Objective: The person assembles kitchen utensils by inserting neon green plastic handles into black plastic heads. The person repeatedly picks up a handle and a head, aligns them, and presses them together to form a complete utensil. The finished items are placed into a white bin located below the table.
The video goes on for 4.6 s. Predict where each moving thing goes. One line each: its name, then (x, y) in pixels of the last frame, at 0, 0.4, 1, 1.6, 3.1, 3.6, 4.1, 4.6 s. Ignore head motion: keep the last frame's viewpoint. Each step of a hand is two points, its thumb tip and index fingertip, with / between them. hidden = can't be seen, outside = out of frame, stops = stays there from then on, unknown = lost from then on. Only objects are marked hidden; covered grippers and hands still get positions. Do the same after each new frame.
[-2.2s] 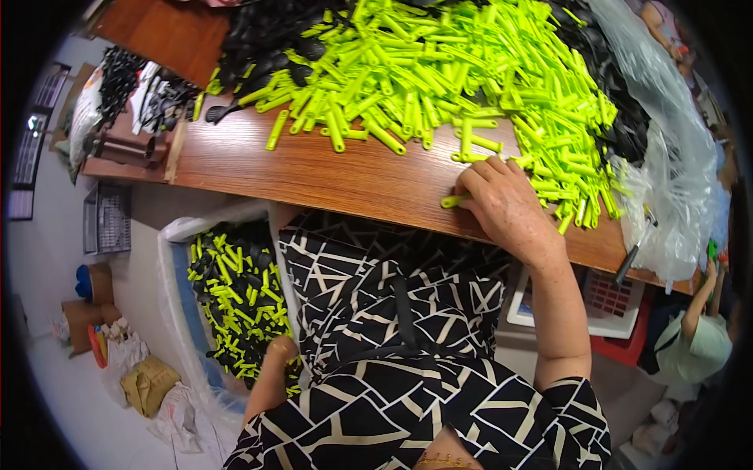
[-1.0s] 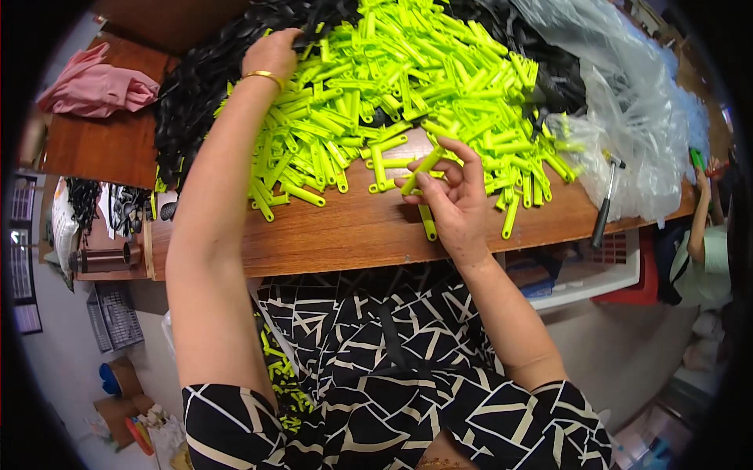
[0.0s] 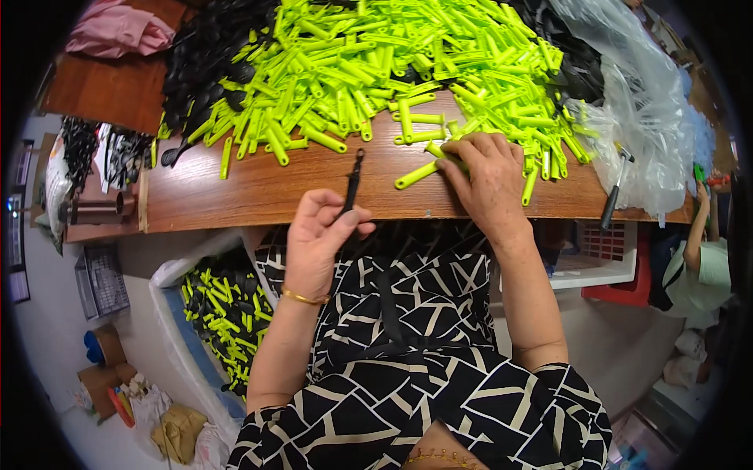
neon green handle half: (440, 154) (429, 142) (421, 170) (403, 204) (420, 199) (416, 210) (416, 215) (425, 206)
neon green handle half: (416, 175) (436, 240) hidden hidden hidden hidden hidden hidden
black plastic skimmer head: (352, 194) (378, 194) (359, 194) (369, 218) (377, 220) (379, 228) stops
left hand: (352, 215)/(341, 200) (383, 209)/(391, 194) (361, 200)/(369, 180) (375, 221)/(382, 198) (385, 222)/(394, 200) (385, 231)/(395, 205) stops
right hand: (446, 162)/(454, 153) (441, 146)/(446, 140) (429, 167)/(425, 157) (419, 203)/(409, 192) (423, 202)/(425, 191) (420, 208)/(424, 197) (421, 216)/(425, 204) (424, 213)/(427, 202)

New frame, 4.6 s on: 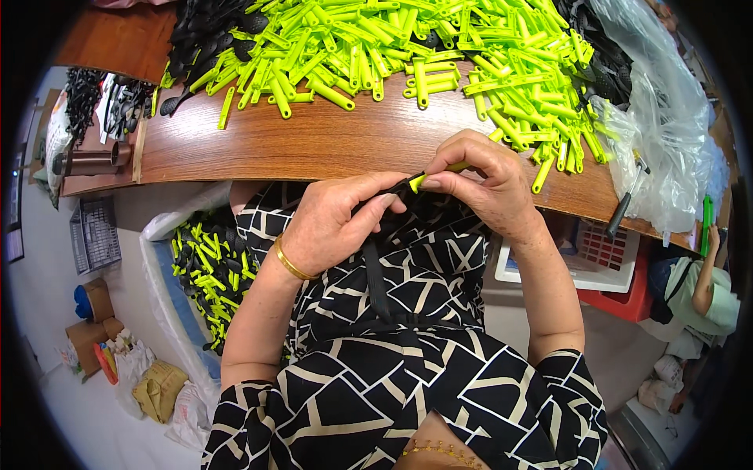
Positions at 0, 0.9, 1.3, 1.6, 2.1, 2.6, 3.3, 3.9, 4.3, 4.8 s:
neon green handle half: (433, 176) (395, 164) (393, 162) (386, 163) (401, 162) (396, 162) (390, 146) stops
black plastic skimmer head: (381, 196) (381, 206) (385, 205) (381, 197) (394, 206) (387, 205) (384, 207) (381, 202) stops
left hand: (388, 199)/(401, 177) (378, 214)/(387, 208) (388, 209)/(396, 206) (387, 202)/(392, 193) (398, 199)/(403, 185) (391, 201)/(396, 190) (390, 187)/(394, 171) stops
right hand: (431, 183)/(436, 173) (410, 197)/(396, 187) (384, 199)/(386, 174) (383, 195)/(374, 147) (518, 115)/(519, 97) (516, 88)/(516, 76) (530, 101)/(529, 84) (514, 112)/(513, 92) (508, 64)/(510, 52) (496, 39)/(486, 22)

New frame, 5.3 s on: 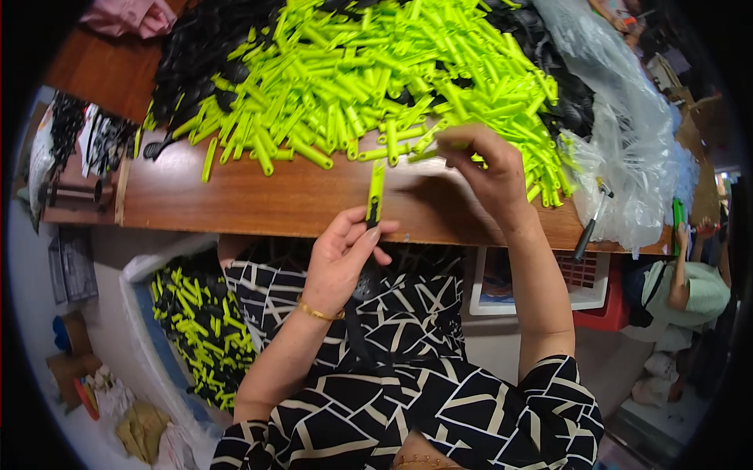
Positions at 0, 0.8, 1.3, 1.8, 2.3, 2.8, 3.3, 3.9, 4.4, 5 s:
neon green handle half: (375, 192) (393, 239) (385, 247) (378, 229) (397, 234) (386, 235) (374, 213) (227, 270) hidden hidden
black plastic skimmer head: (369, 249) (368, 257) (365, 259) (375, 265) (369, 268) (365, 271) (376, 252) hidden hidden hidden
neon green handle half: (426, 154) (396, 233) (404, 214) (378, 224) (396, 232) (386, 232) (375, 210) (227, 268) hidden hidden
neon green handle half: hidden (427, 142) (427, 142) (427, 142) (427, 142) (427, 142) (427, 142) (427, 142) (410, 170) (431, 158)
left hand: (377, 231)/(378, 212) (390, 248)/(391, 235) (388, 254)/(389, 242) (376, 251)/(384, 251) (384, 259)/(391, 255) (374, 265)/(380, 253) (373, 245)/(387, 249) (232, 283)/(237, 280) (217, 345)/(207, 345) (221, 87)/(224, 85)
right hand: (447, 156)/(442, 136) (411, 240)/(400, 225) (406, 250)/(390, 238) (378, 240)/(382, 186) (395, 248)/(388, 227) (381, 245)/(379, 188) (368, 226)/(370, 170) (403, 190)/(399, 166) (418, 146)/(423, 133) (443, 129)/(443, 117)

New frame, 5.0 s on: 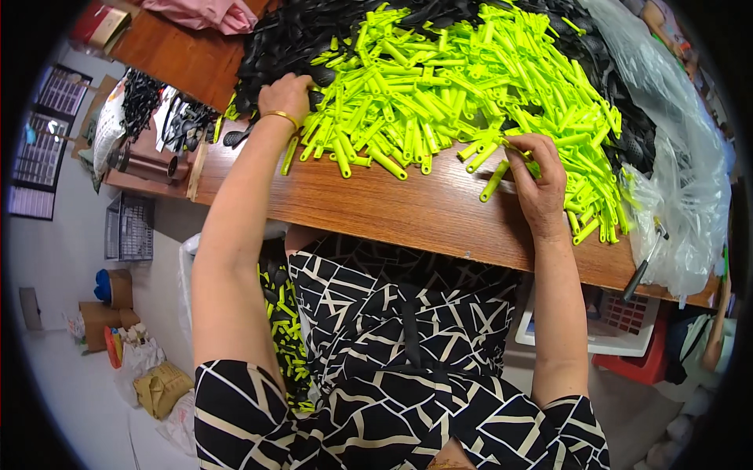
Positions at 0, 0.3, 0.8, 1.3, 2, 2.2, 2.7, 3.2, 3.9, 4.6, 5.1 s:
black plastic skimmer head: hidden (297, 110) (412, 187) (436, 233) (435, 258) (432, 259) (423, 288) (429, 260) (427, 251) stops
neon green handle half: (511, 143) (510, 151) (462, 185) (467, 216) (443, 230) (437, 236) (439, 244) (439, 208) (431, 189) (432, 192) (436, 196)
left hand: (305, 89)/(308, 87) (300, 88)/(288, 86) (413, 200)/(418, 172) (434, 238)/(443, 215) (435, 266)/(442, 261) (435, 265)/(443, 261) (431, 274)/(436, 261) (438, 244)/(441, 226) (430, 225)/(436, 218) stops
right hand: (513, 154)/(513, 142) (504, 155)/(505, 143) (478, 191)/(476, 177) (474, 221)/(472, 210) (437, 257)/(435, 229) (434, 257)/(432, 206) (500, 146)/(494, 127) (501, 162)/(499, 144) (502, 110)/(499, 95) (523, 113)/(504, 101) (562, 130)/(550, 125)

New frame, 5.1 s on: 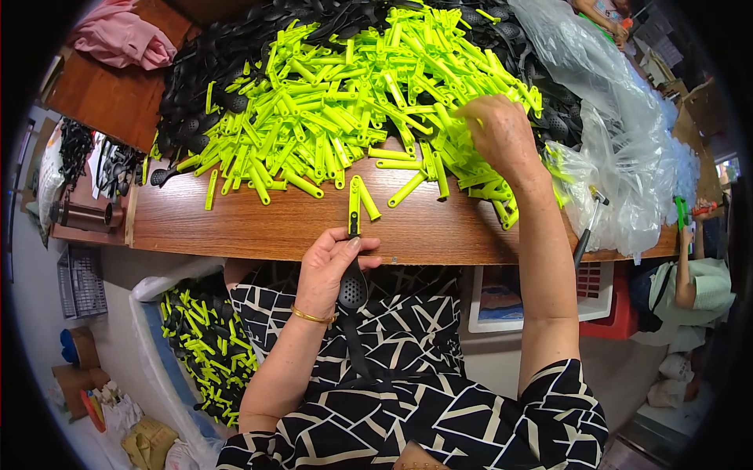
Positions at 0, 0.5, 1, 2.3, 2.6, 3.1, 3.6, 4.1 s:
black plastic skimmer head: (353, 267) (353, 266) (366, 253) (360, 293) (366, 283) (367, 278) (365, 307) (369, 289)
neon green handle half: (354, 208) (354, 204) (375, 233) (375, 264) (372, 244) (376, 250) (374, 261) (370, 240)
neon green handle half: hidden (416, 94) (375, 231) (376, 261) (371, 242) (376, 247) (370, 261) (370, 238)
left hand: (355, 240)/(358, 233) (354, 239)/(358, 232) (372, 255)/(373, 230) (366, 283)/(370, 277) (368, 264)/(382, 273) (376, 267)/(384, 268) (373, 295)/(384, 284) (375, 271)/(382, 269)
right hand: (476, 120)/(464, 117) (429, 108)/(420, 89) (393, 236)/(384, 223) (372, 270)/(375, 247) (369, 249)/(371, 218) (375, 260)/(372, 231) (369, 280)/(352, 233) (366, 253)/(369, 207)

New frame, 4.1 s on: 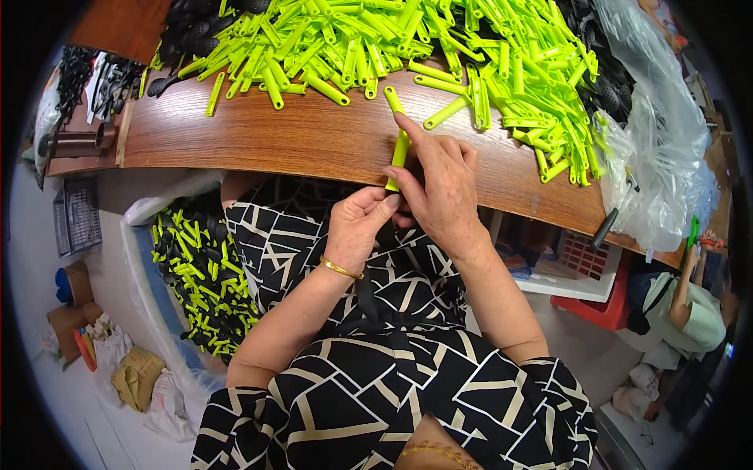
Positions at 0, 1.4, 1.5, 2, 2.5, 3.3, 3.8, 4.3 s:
black plastic skimmer head: (251, 2) (251, 2) (251, 2) outside (426, 191) (408, 183) (405, 207) (391, 220)
neon green handle half: (395, 102) (416, 147) (421, 152) (454, 155) (467, 164) (463, 165) (470, 174) (410, 182)
left hand: (397, 197)/(405, 196) (161, 140)/(145, 129) (217, 57)/(216, 30) outside (417, 221)/(439, 191) (413, 195)/(421, 165) (418, 214)/(430, 183) (390, 210)/(404, 205)
right hand: (392, 175)/(404, 122) (443, 142)/(443, 136) (446, 146)/(446, 140) (455, 163)/(460, 148) (461, 165)/(470, 134) (451, 166)/(463, 142) (454, 177)/(468, 157) (404, 208)/(404, 164)

